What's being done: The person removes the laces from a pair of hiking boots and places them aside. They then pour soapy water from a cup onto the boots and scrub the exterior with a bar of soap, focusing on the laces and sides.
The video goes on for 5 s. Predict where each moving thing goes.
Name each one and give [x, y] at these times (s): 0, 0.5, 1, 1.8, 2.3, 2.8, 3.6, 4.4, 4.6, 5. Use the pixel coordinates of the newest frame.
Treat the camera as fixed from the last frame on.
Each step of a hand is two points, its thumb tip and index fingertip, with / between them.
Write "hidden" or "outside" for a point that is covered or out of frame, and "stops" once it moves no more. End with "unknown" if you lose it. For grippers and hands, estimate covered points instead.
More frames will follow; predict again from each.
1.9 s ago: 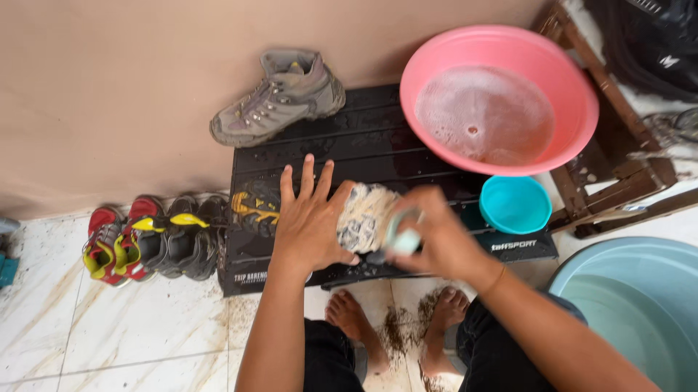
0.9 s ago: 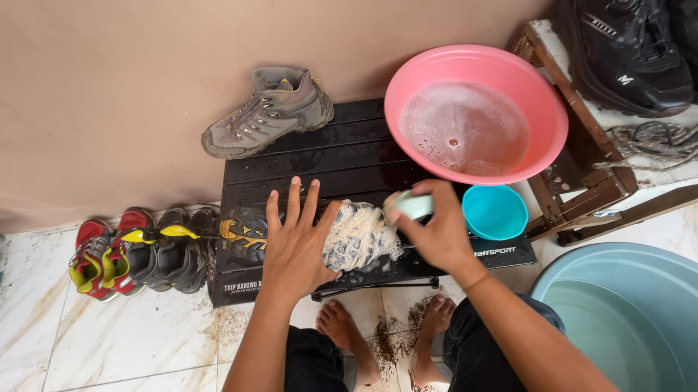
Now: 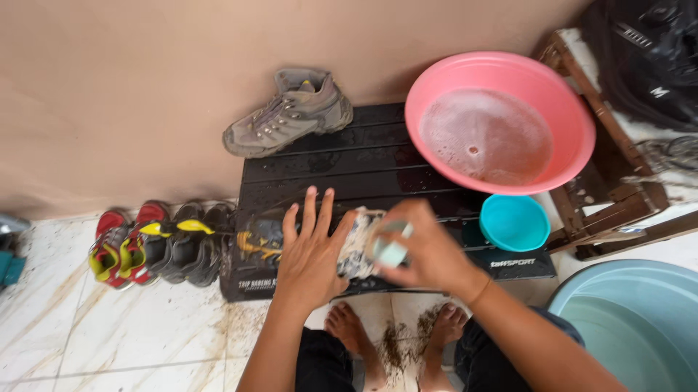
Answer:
pale green scrub brush: [390, 248] [401, 230] [393, 231] [385, 205] [390, 225] [370, 229] [347, 250] [363, 213] [359, 228] [356, 227]
left hand: [342, 281]/[354, 213] [330, 279]/[358, 213] [332, 284]/[357, 214] [331, 280]/[354, 213] [311, 279]/[342, 203] [326, 277]/[345, 216] [328, 277]/[344, 214] [327, 275]/[342, 208] [330, 274]/[331, 203] [345, 282]/[327, 204]
right hand: [376, 268]/[375, 239] [385, 262]/[386, 234] [379, 248]/[383, 222] [373, 216]/[377, 192] [373, 238]/[381, 210] [357, 244]/[360, 220] [334, 274]/[331, 251] [352, 228]/[354, 209] [352, 243]/[349, 224] [344, 241]/[347, 222]

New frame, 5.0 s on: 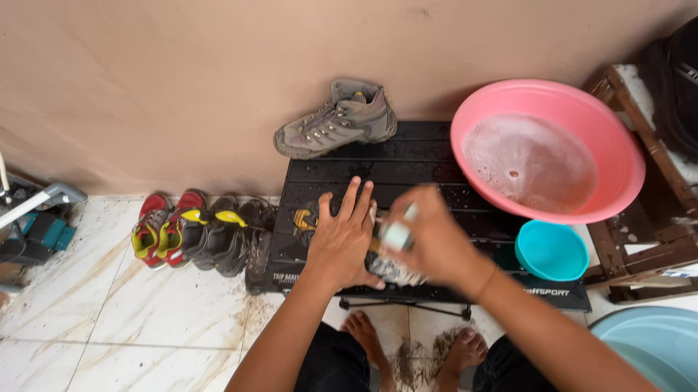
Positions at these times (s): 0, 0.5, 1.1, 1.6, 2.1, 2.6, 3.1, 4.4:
hiking boot with black and yellow sole: [371, 240] [373, 238] [376, 235] [375, 232] [377, 232] stops
pale green scrub brush: [396, 233] [426, 226] [427, 278] [422, 282] [400, 270] [392, 261] [414, 244] [425, 243]
left hand: [378, 285]/[369, 208] [384, 279]/[374, 205] [387, 278]/[373, 209] [386, 276]/[372, 207] [379, 253]/[373, 205] [381, 250]/[376, 205] [401, 256]/[370, 208] [380, 262]/[379, 207]
right hand: [383, 245]/[388, 227] [411, 236]/[421, 217] [411, 294]/[409, 275] [407, 302]/[407, 280] [385, 291]/[381, 270] [380, 282]/[378, 262] [395, 254]/[405, 231] [402, 241]/[422, 229]

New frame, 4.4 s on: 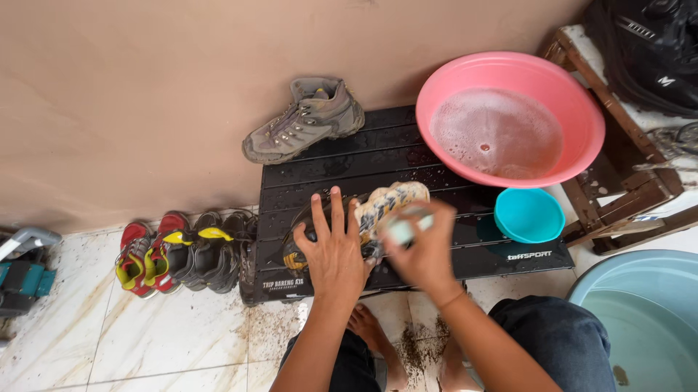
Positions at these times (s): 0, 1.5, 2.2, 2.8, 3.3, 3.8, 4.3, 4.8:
hiking boot with black and yellow sole: [359, 225] [357, 224] [350, 240] [349, 241] [348, 239] [347, 239] [346, 241] [351, 238]
pale green scrub brush: [402, 230] [404, 234] [408, 231] [440, 218] [434, 222] [429, 215] [427, 207] [436, 225]
left hand: [364, 256]/[353, 202] [366, 259]/[356, 204] [359, 275]/[352, 223] stops
right hand: [380, 232]/[398, 217] [389, 243]/[397, 224] [391, 241]/[399, 223] [422, 221]/[436, 206] [420, 229]/[432, 208] [418, 215]/[429, 202] [416, 208]/[425, 194] [425, 236]/[434, 213]

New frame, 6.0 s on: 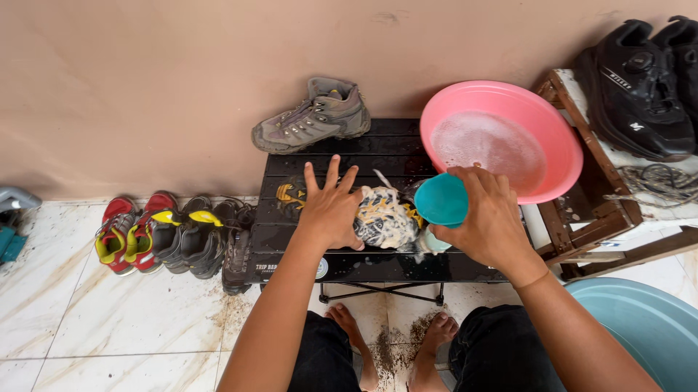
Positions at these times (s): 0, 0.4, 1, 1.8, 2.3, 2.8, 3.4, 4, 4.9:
hiking boot with black and yellow sole: [354, 211] [354, 208] [355, 216] [354, 213] [348, 215] [358, 204] [374, 207] [364, 225] [354, 225]
teal plastic cup: [442, 200] [421, 198] [499, 219] [490, 230] [489, 229] [486, 229] [497, 230] stops
small thin metal pick: hidden hidden hidden hidden hidden hidden hidden [538, 245] [402, 235]
left hand: [360, 249]/[360, 195] [365, 246]/[365, 188] [361, 253]/[367, 192] [358, 245]/[344, 189] [357, 251]/[345, 195] [362, 238]/[358, 186] [375, 241]/[378, 188] [366, 260]/[366, 206] [361, 269]/[374, 207]
right hand: [432, 230]/[452, 172] [417, 230]/[425, 166] [482, 246]/[513, 200] [471, 256]/[505, 208] [472, 257]/[506, 209] [469, 253]/[503, 208] [563, 239]/[573, 224] [540, 244]/[541, 242] [397, 237]/[397, 230]

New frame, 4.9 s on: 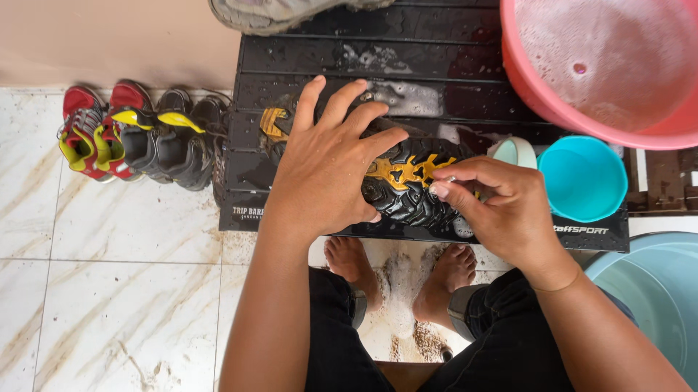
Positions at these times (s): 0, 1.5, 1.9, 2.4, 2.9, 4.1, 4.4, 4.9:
hiking boot with black and yellow sole: [369, 161] [376, 156] [381, 155] [380, 153] stops
small thin metal pick: [442, 184] hidden hidden hidden hidden [456, 187] [449, 186] [467, 182]
left hand: [374, 224]/[403, 136] [378, 212]/[397, 139] [379, 203]/[398, 136] [381, 209]/[398, 136] [389, 209]/[400, 131] [401, 191]/[443, 126] [402, 206]/[440, 125] [399, 199]/[433, 127]
right hand: [434, 188]/[435, 176] [439, 200]/[444, 203] [433, 193]/[443, 194] [432, 193]/[432, 197] [427, 187]/[442, 195] [465, 190]/[464, 192] [458, 185]/[464, 193] [469, 182]/[468, 187]

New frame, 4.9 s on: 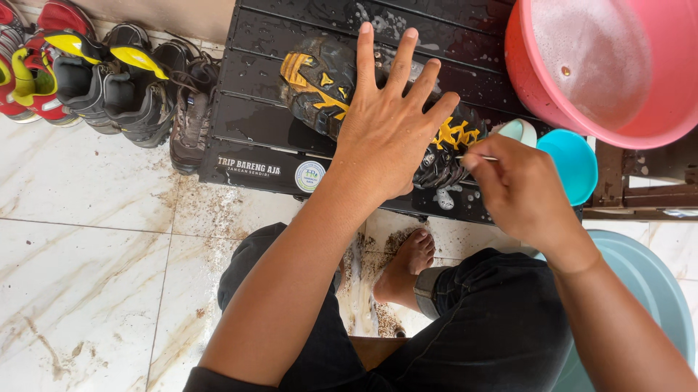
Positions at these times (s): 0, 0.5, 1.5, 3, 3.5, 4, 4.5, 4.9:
small thin metal pick: [469, 159] [468, 161] [485, 127] [489, 130] [541, 159] [479, 160] [479, 163] [473, 181]
left hand: [401, 169]/[449, 98] [396, 180]/[450, 98] [390, 189]/[438, 92] [393, 190]/[426, 108] [381, 192]/[439, 89] [376, 185]/[435, 96] [374, 177]/[433, 97] [378, 177]/[432, 92]
right hand: [472, 158]/[468, 164] [478, 165]/[473, 163] [490, 129]/[484, 130] [498, 133]/[488, 132] [537, 157]/[531, 159] [488, 156]/[483, 167] [484, 159]/[483, 168] [475, 182]/[473, 186]

